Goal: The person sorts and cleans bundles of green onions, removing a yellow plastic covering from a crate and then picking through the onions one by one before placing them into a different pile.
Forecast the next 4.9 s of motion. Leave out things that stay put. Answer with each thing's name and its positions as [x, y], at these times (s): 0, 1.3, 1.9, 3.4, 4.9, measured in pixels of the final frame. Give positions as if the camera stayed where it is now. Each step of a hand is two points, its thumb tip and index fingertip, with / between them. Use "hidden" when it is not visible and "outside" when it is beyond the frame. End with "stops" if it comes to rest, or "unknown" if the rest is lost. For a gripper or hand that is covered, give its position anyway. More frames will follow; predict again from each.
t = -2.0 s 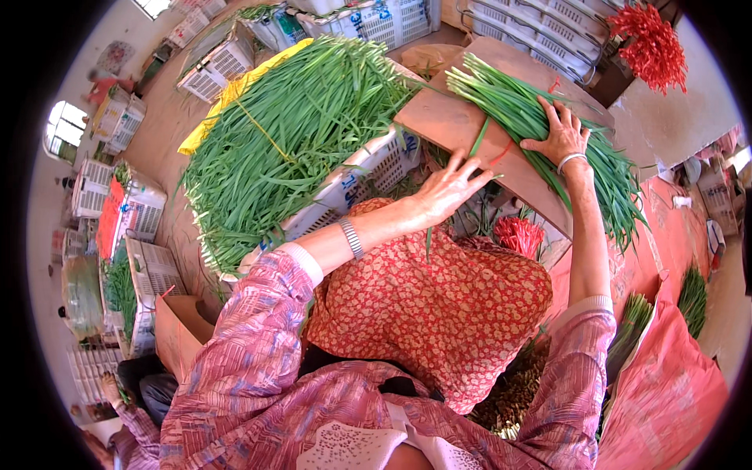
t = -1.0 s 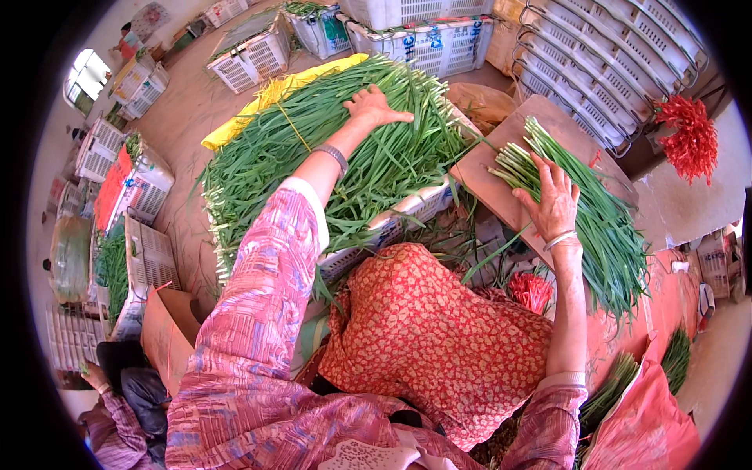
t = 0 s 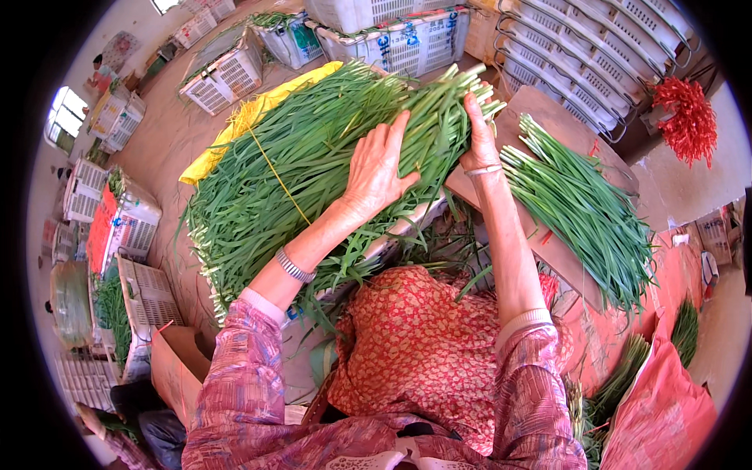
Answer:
large bunch of green onions: [421, 143] [410, 153] [424, 106] [252, 299] [232, 282]
left hand: [414, 176]/[406, 111] [437, 71]/[439, 71] [342, 164]/[349, 167] [248, 329]/[274, 290] [227, 343]/[244, 283]
right hand: [475, 96]/[468, 84] [463, 110]/[467, 96] [591, 7]/outside [225, 229]/[257, 185] [337, 155]/[357, 132]

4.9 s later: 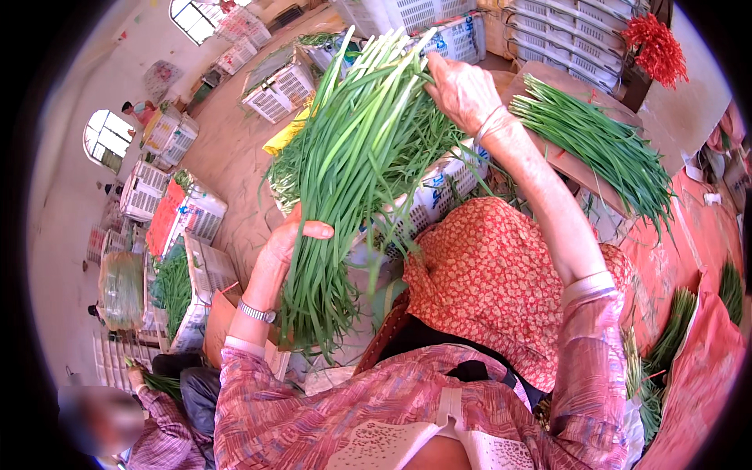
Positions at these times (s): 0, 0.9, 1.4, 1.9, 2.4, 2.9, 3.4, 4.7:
large bunch of green onions: [343, 176] [331, 193] [331, 196] [318, 207] [319, 197] [332, 190] [333, 187] [315, 180]
small handful of green onions: hidden hidden hidden [498, 94] [462, 148] [401, 123] [434, 93] [491, 99]
left hand: [328, 233]/[344, 194] [315, 258]/[337, 239] [316, 260]/[334, 243] [307, 274]/[323, 262] [312, 260]/[328, 243] [326, 241]/[323, 201] [329, 236]/[318, 188] [286, 227]/[273, 184]
right hand: [424, 85]/[436, 70] [391, 113]/[411, 86] [391, 107]/[408, 102] [493, 53]/[493, 44] [433, 107]/[434, 99] [390, 142]/[372, 104] [405, 82]/[407, 74] [473, 98]/[476, 88]

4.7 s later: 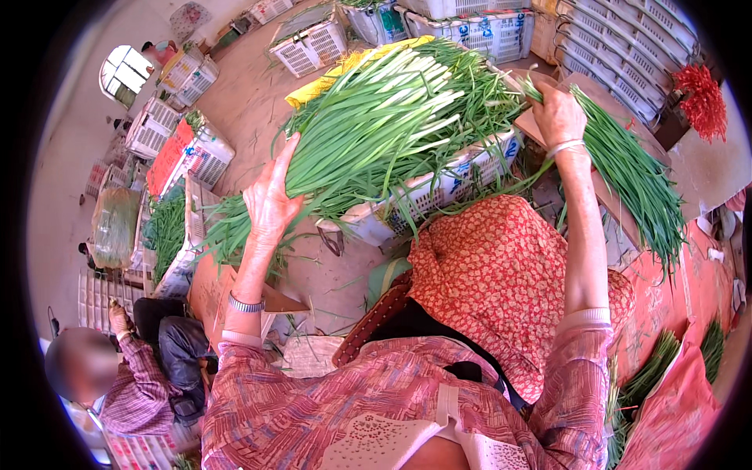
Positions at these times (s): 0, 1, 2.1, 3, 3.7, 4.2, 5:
large bunch of green onions: [341, 141] [341, 153] [318, 148] [335, 155] [353, 191] [367, 198] [365, 210]
small handful of green onions: [541, 100] [537, 106] [507, 133] [486, 133] [467, 143] [457, 114] [494, 92]
left hand: [300, 186]/[295, 137] [288, 190]/[313, 133] [285, 190]/[273, 145] [307, 207]/[291, 167] [344, 241]/[366, 210] [355, 248]/[381, 219] [355, 257]/[371, 224]
right hand: [523, 94]/[527, 85] [515, 104]/[525, 92] [486, 127]/[492, 112] [452, 114]/[453, 94] [436, 131]/[444, 116] [431, 106]/[435, 79] [461, 87]/[483, 84]

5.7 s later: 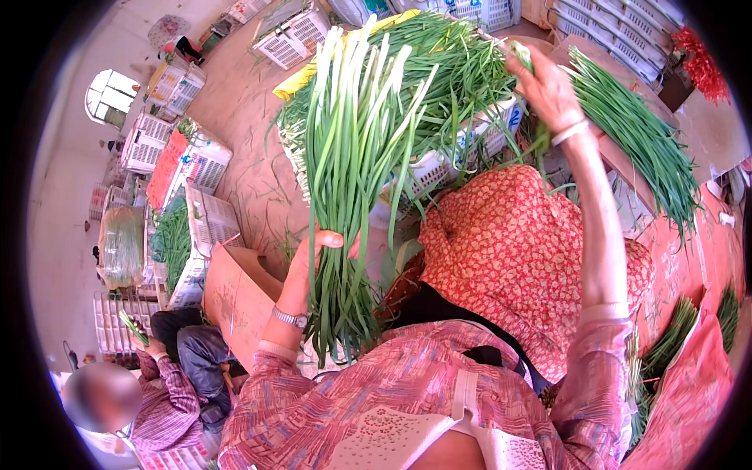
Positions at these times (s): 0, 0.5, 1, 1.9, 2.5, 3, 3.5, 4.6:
large bunch of green onions: [350, 182] [366, 176] [378, 182] [335, 175] [499, 147] [562, 191] [554, 199] hidden
small handful of green onions: [535, 88] [454, 93] [456, 103] [552, 69] [557, 73] hidden hidden hidden
left hand: [340, 240]/[359, 227] [357, 241]/[376, 231] [362, 242]/[385, 227] [328, 238]/[351, 231] [477, 200]/[493, 190] [477, 247]/[509, 206] [513, 77]/[525, 74] unknown
right hand: [507, 61]/[511, 47] [415, 101]/[447, 95] [429, 107]/[453, 104] [541, 45]/[557, 40] [579, 7]/[519, 6] [587, 80]/[548, 65] [539, 47]/[517, 47] unknown

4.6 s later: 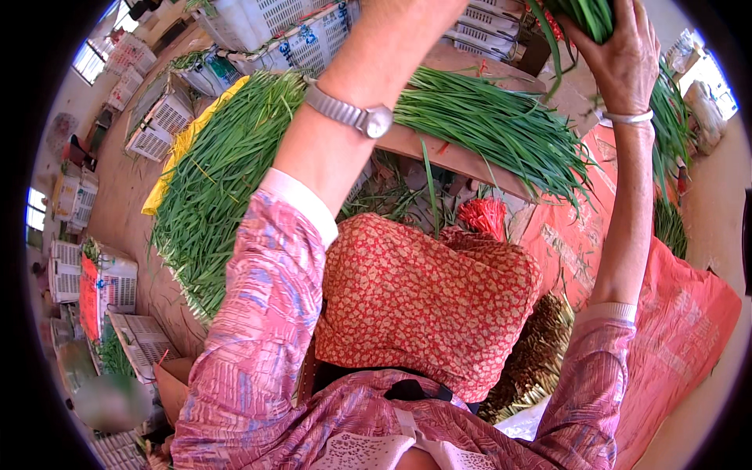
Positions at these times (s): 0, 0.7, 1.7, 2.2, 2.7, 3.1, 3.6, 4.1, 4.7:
large bunch of green onions: [587, 18] [475, 128] [489, 173] stops
red floral cloth: [423, 300] [423, 300] [410, 304] [361, 262] [427, 196] [389, 278] [417, 287] [411, 283] [416, 293]
right hand: [568, 23]/outside [475, 122]/[469, 81] [434, 354]/[438, 350] [430, 283]/[447, 233] [661, 260]/[670, 221] [567, 287]/[567, 261] [501, 322]/[499, 308] [505, 329]/[500, 319] [523, 282]/[516, 279]

